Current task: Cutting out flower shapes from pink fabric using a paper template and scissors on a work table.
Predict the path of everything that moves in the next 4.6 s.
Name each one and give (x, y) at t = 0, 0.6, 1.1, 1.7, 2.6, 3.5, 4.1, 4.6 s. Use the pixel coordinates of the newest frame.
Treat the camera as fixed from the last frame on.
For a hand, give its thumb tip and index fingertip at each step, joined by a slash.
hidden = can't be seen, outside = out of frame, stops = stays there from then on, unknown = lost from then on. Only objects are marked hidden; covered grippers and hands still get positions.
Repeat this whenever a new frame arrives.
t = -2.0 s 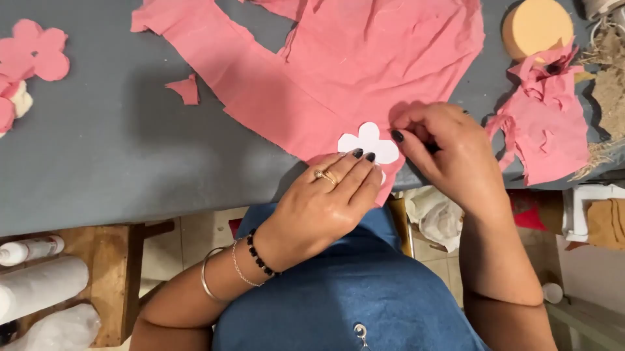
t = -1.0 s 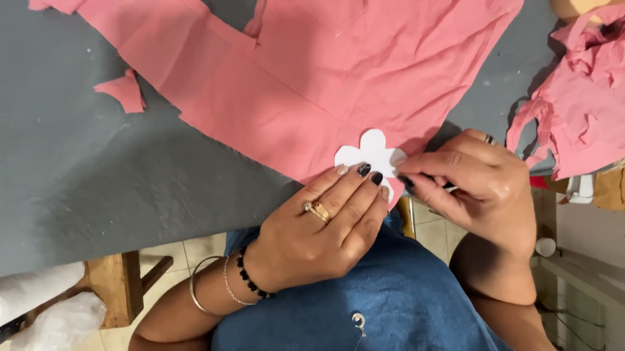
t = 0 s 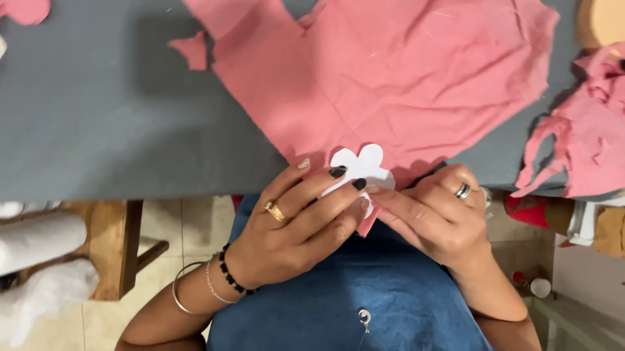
large pink fabric sheet: (376, 83) (351, 122) (336, 129) (325, 137) (331, 134) (322, 137) (328, 132) (332, 131)
white paper flower template: (361, 175) (343, 206) (334, 210) (333, 211) (338, 204) (336, 213) stops
left hand: (360, 207)/(354, 213) (347, 213)/(306, 240) (340, 213)/(302, 243) (331, 214)/(290, 240) (329, 213)/(289, 239) (328, 218)/(347, 210) (325, 225)/(295, 245) (331, 210)/(288, 245)
right hand: (371, 204)/(379, 191) (362, 233)/(358, 220) (377, 192)/(334, 182) (360, 197)/(368, 183) (372, 184)/(351, 198) (358, 209)/(353, 207) (354, 213)/(359, 197) (463, 79)/(457, 83)

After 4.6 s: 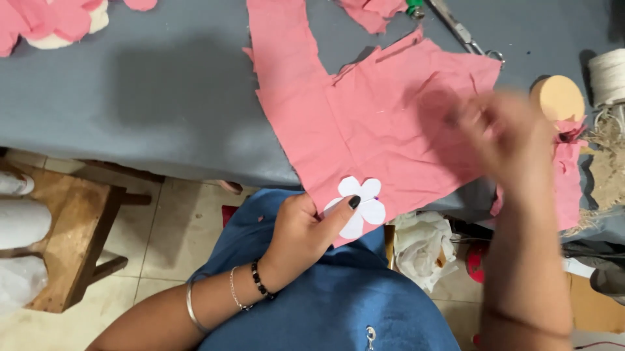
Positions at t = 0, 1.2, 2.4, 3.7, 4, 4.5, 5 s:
large pink fabric sheet: (376, 127) (370, 137) (367, 138) (353, 143) (339, 146) (331, 149) (321, 151)
white paper flower template: (355, 206) (335, 199) (339, 206) (330, 207) (314, 205) (306, 207) (296, 208)
metal scissors: (463, 34) hidden (382, 247) (364, 232) (358, 233) (347, 227) (351, 220)
left hand: (353, 201)/(312, 227) (349, 221)/(336, 230) (350, 222)/(347, 204) (335, 222)/(331, 209) (335, 216)/(307, 235) (316, 204)/(311, 217) (302, 206)/(305, 208)

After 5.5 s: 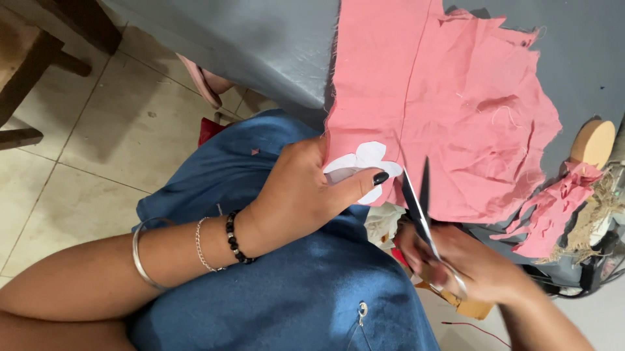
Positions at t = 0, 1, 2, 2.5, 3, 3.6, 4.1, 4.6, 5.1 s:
large pink fabric sheet: (435, 117) (429, 97) (431, 86) (424, 84) (422, 77) (414, 72) (419, 98) (410, 93) (571, 95)
white paper flower template: (363, 171) (368, 173) (348, 166) (339, 159) (332, 153) (329, 163) (330, 185) (385, 148) (600, 76)
metal scissors: (422, 219) (433, 192) (438, 170) (440, 168) (417, 148) (392, 138) outside (536, 97) outside
small pink fabric square: hidden hidden hidden hidden hidden hidden (354, 168) (404, 130) (574, 92)
left hand: (375, 175)/(369, 161) (381, 180)/(382, 176) (351, 143)/(349, 154) (337, 137)/(304, 168) (321, 131)/(325, 151) (328, 137)/(289, 168) (349, 162)/(335, 159) (402, 130)/(363, 140) outside
right hand: (427, 260)/(423, 268) (469, 239)/(463, 239) (455, 218)/(474, 207) (454, 222)/(475, 191) (439, 200)/(445, 171) (419, 192)/(452, 164) (560, 164)/(571, 145) (538, 132)/(544, 120) outside

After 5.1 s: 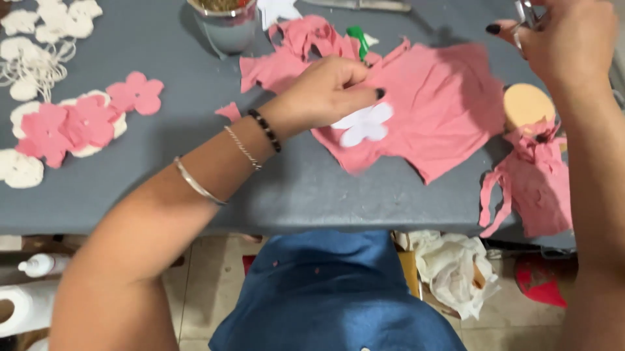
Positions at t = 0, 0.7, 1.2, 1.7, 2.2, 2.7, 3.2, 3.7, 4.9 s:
large pink fabric sheet: (420, 112) (404, 114) stops
white paper flower template: (363, 122) (369, 63) (387, 69) (375, 72) (374, 88) (377, 68) (375, 81) (385, 51) (353, 9)
metal scissors: (525, 15) (402, 32) (433, 28) (427, 29) (423, 37) (431, 28) (438, 41) (434, 36) (377, 77)
small pink fabric square: (359, 137) (365, 56) (385, 61) (376, 57) (378, 73) (379, 54) (375, 68) (384, 39) outside
left hand: (372, 95)/(339, 93) (358, 35)/(326, 63) (377, 68)/(377, 32) (365, 61)/(373, 44) (369, 86)/(378, 72) (370, 72)/(369, 56) (375, 91)/(348, 89) (386, 73)/(376, 57) (361, 32)/(354, 10)
right hand: (501, 26)/(517, 9) (378, 75)/(381, 74) (393, 70)/(405, 63) (393, 71)/(402, 60) (388, 74)/(395, 62) (393, 69)/(405, 71) (403, 66)/(407, 68) (395, 70)/(411, 81) (367, 127)/(364, 126)

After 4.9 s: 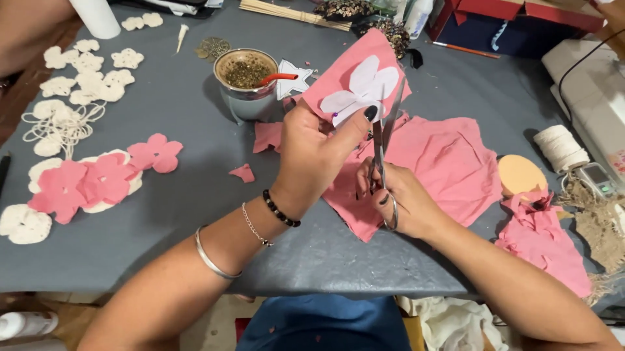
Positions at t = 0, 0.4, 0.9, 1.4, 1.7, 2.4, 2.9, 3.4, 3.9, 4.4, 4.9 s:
white paper flower template: (361, 96) (364, 97) (364, 96) (368, 94) (363, 86) (375, 100) (366, 95) (357, 98) (354, 98) (357, 91) (362, 121)
metal scissors: (383, 151) (387, 142) (390, 144) (395, 144) (394, 146) (398, 151) (393, 151) (390, 154) (390, 152) (392, 150) (400, 150)
small pink fabric square: (357, 81) (358, 83) (355, 82) (362, 77) (360, 76) (375, 88) (368, 87) (360, 90) (356, 90) (358, 80) (366, 105)
left hand: (369, 115)/(363, 96) (370, 114)/(329, 148) (369, 115)/(336, 148) (368, 110)/(363, 106) (361, 108)/(348, 105) (374, 120)/(350, 125) (358, 121)/(350, 100) (341, 121)/(331, 111) (338, 122)/(328, 109) (353, 101)/(333, 93) (356, 107)/(349, 88)
right hand: (375, 198)/(370, 194) (381, 193)/(374, 194) (379, 195)/(380, 197) (383, 195)/(386, 196) (383, 193)/(391, 197) (393, 204)/(395, 201) (386, 199)/(397, 197) (385, 201)/(397, 195) (385, 198)/(398, 191) (393, 201)/(399, 193) (403, 200)/(404, 193)

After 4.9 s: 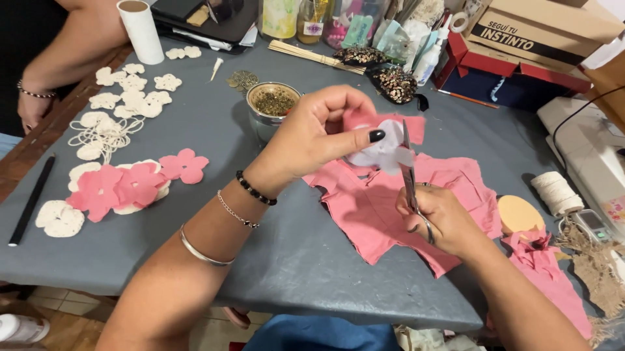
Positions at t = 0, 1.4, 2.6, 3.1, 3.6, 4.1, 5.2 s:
white paper flower template: (381, 146) (391, 170) (372, 173) (367, 171) (361, 168) (355, 171) (342, 183)
metal scissors: (409, 177) (405, 177) (404, 183) (400, 177) (391, 180) (389, 183) (386, 185)
small pink fabric square: (385, 134) (390, 149) (371, 154) (363, 154) (356, 153) (353, 156) (341, 165)
left hand: (377, 135)/(372, 119) (388, 146)/(391, 140) (376, 151)/(375, 145) (375, 151)/(368, 148) (365, 147)/(366, 138) (367, 153)/(363, 151) (356, 166)/(336, 172)
right hand: (411, 220)/(411, 217) (398, 228)/(391, 226) (397, 223)/(407, 214) (395, 217)/(411, 209) (389, 215)/(397, 216) (393, 224)/(398, 222) (387, 225)/(399, 217)

